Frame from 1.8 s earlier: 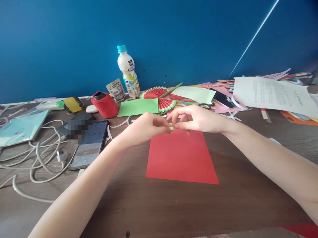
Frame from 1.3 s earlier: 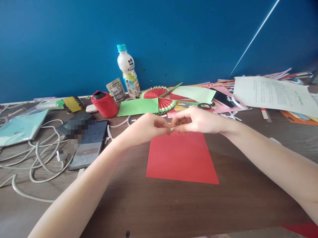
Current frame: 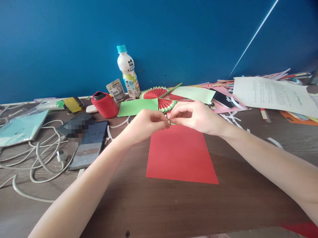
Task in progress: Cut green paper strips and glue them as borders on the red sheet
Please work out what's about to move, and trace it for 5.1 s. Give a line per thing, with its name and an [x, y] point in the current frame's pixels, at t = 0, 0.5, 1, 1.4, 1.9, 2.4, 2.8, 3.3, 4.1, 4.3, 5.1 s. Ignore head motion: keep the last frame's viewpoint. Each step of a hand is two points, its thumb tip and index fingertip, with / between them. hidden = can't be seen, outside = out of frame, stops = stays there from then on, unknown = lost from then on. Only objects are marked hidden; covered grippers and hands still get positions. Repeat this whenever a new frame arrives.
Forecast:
pale green paper strip: [169, 123] [170, 123] [170, 124] [167, 121] [163, 116] [161, 114] [159, 131] [167, 122] stops
left hand: [167, 125]/[170, 128] [169, 125]/[169, 129] [169, 126]/[170, 130] [163, 123]/[165, 128] [161, 117]/[159, 121] [153, 115]/[153, 118] [156, 115]/[154, 126] [167, 124]/[167, 131] [167, 123]/[172, 129] stops
right hand: [171, 122]/[169, 123] [170, 124]/[170, 125] [172, 124]/[170, 126] [178, 112]/[179, 116] [184, 108]/[182, 111] [175, 128]/[172, 126] [174, 130]/[168, 128] [173, 119]/[171, 116] [169, 120]/[169, 124] stops

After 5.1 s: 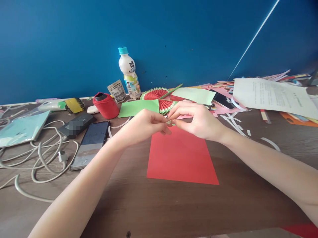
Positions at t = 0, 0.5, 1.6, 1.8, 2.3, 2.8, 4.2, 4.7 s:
pale green paper strip: [169, 122] [162, 118] [171, 123] [169, 118] [169, 127] [167, 144] [169, 133] [169, 135]
red paper sheet: [181, 154] [181, 154] [181, 154] [181, 154] [181, 154] [181, 164] stops
left hand: [168, 125]/[172, 131] [162, 121]/[163, 127] [164, 123]/[170, 121] [159, 119]/[157, 129] [154, 129]/[154, 132] [149, 147]/[149, 150] [150, 137]/[149, 136] [150, 138]/[148, 139]
right hand: [172, 122]/[170, 126] [196, 102]/[191, 103] [176, 123]/[179, 127] [182, 120]/[185, 122] [189, 128]/[193, 129] [192, 141]/[191, 144] [191, 130]/[198, 129] [189, 134]/[196, 132]

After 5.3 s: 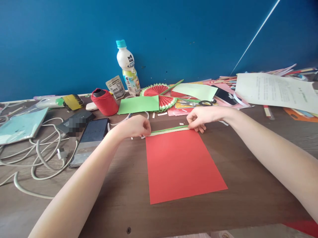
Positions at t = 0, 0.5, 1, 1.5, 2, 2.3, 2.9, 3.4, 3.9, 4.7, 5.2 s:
left hand: [147, 135]/[147, 136] [147, 136]/[148, 136] [147, 136]/[148, 136] [147, 136]/[148, 137] [147, 136]/[148, 137] [147, 136]/[147, 137] [148, 136]/[147, 136] [147, 133]/[149, 132] [175, 145]/[171, 130] [172, 148]/[167, 130] [173, 148]/[167, 130]

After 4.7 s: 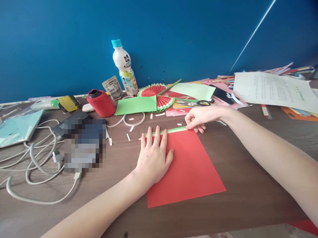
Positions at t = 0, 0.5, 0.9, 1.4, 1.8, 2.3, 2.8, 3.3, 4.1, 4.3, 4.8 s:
pale green paper strip: [168, 132] [168, 132] [168, 131] [168, 131] [169, 131] [170, 131] [170, 131] [170, 131] [166, 128] [166, 127] [164, 110]
red paper sheet: [179, 165] [179, 165] [179, 165] [179, 165] [179, 165] [179, 165] [179, 165] [179, 165] [176, 159] [176, 160] [169, 136]
left hand: [170, 149]/[165, 131] [170, 149]/[165, 131] [170, 149]/[168, 132] [171, 150]/[168, 132] [171, 150]/[169, 132] [172, 150]/[169, 132] [172, 149]/[169, 132] [171, 149]/[168, 132] [160, 139]/[158, 126] [152, 132]/[156, 124] [140, 125]/[149, 121]
right hand: [187, 130]/[194, 128] [186, 130]/[193, 128] [186, 130]/[194, 128] [186, 130]/[196, 128] [186, 131]/[198, 127] [188, 130]/[201, 126] [175, 129]/[191, 122] [186, 130]/[199, 123] [186, 127]/[190, 123] [185, 126]/[190, 123] [183, 108]/[183, 108]

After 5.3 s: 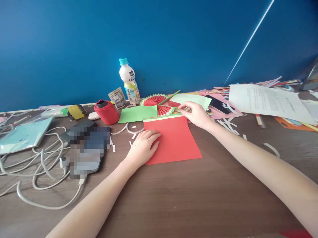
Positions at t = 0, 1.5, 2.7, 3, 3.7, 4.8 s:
bright green paper sheet: [139, 114] [141, 120] [140, 120] [134, 113] [136, 113] [140, 116]
black-handled scissors: hidden hidden [185, 115] [176, 130] [172, 135] [173, 134]
left hand: [157, 141]/[161, 136] [145, 125]/[139, 116] [145, 125]/[136, 114] [139, 122]/[126, 107] [142, 122]/[129, 107] [145, 125]/[133, 109]
right hand: [181, 111]/[179, 111] [178, 117]/[173, 118] [182, 123]/[182, 116] [171, 141]/[172, 136] [168, 146]/[170, 140] [168, 145]/[171, 140]

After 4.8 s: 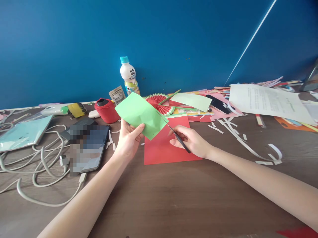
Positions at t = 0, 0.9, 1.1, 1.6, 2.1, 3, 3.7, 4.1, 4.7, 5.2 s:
bright green paper sheet: [141, 115] [141, 115] [140, 115] [141, 116] [140, 116] [143, 118] [142, 119] [144, 120] [148, 122] [149, 122]
left hand: [146, 124]/[134, 108] [147, 124]/[134, 108] [146, 124]/[133, 108] [146, 125]/[134, 108] [146, 125]/[134, 109] [150, 127]/[136, 111] [149, 127]/[137, 112] [151, 128]/[139, 112] [155, 130]/[145, 119] [154, 131]/[145, 119]
right hand: [169, 143]/[172, 139] [169, 145]/[174, 142] [170, 145]/[174, 142] [171, 143]/[174, 142] [171, 144]/[173, 143] [170, 146]/[174, 145] stops

